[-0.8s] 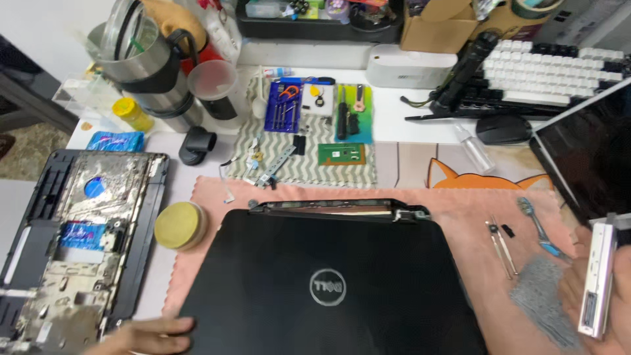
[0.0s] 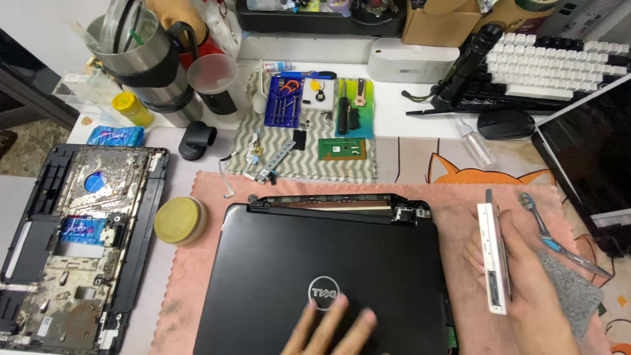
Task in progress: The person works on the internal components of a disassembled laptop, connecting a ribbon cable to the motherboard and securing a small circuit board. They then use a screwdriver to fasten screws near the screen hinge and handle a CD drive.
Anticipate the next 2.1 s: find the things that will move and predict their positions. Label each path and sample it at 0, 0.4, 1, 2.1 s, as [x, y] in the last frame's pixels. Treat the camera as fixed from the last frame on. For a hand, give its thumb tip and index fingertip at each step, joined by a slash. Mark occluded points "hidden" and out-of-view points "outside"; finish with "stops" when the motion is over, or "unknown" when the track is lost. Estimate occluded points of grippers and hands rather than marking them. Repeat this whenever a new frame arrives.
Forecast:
black Dell laptop: [323, 281] [324, 277] [395, 281] [363, 273]
silver CD drive: [494, 256] [508, 266] [525, 249] [525, 254]
left hand: [380, 351]/[374, 321] [372, 353]/[378, 327] [329, 296]/[387, 254] [381, 206]/[377, 205]
right hand: [506, 210]/[481, 229] [509, 223]/[488, 243] [554, 247]/[539, 238] [408, 235]/[404, 214]

